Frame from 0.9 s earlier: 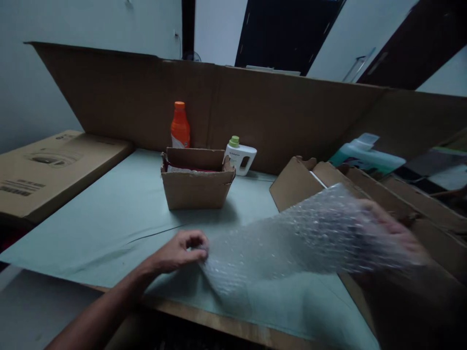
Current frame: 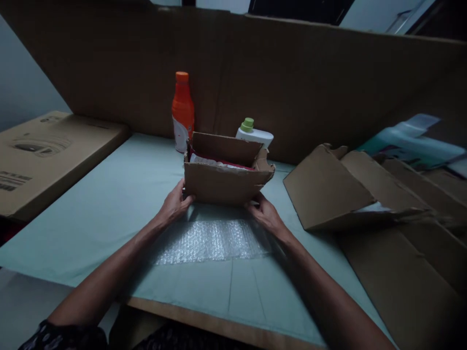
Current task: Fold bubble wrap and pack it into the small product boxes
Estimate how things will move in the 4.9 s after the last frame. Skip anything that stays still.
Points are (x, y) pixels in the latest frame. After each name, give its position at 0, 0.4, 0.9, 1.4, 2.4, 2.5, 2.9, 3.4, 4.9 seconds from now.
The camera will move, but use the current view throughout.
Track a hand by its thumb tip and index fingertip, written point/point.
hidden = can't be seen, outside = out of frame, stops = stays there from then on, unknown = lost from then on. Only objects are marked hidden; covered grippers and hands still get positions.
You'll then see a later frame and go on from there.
clear bubble wrap strip: (212, 240) (204, 238) (202, 246) (218, 315) (205, 252) (205, 255) (201, 249) (200, 252) (218, 179)
left hand: (191, 197)/(189, 180) (193, 263)/(201, 243) (148, 245)/(143, 235) (186, 215)/(194, 205) (200, 269)/(195, 235) (204, 292)/(205, 261) (194, 267)/(196, 248) (189, 257)/(191, 240) (203, 182)/(209, 181)
right hand: (249, 204)/(248, 194) (214, 258)/(204, 242) (257, 231)/(256, 222) outside/(236, 334) (227, 286)/(216, 279) (221, 280)/(213, 277) (219, 277)/(213, 261) (214, 274)/(207, 256) (220, 174)/(228, 168)

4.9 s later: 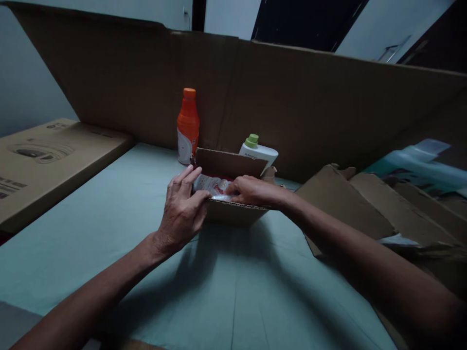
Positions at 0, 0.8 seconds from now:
left hand: (204, 199)/(211, 199) (203, 226)/(191, 194)
right hand: (223, 190)/(232, 184) (256, 221)/(256, 211)

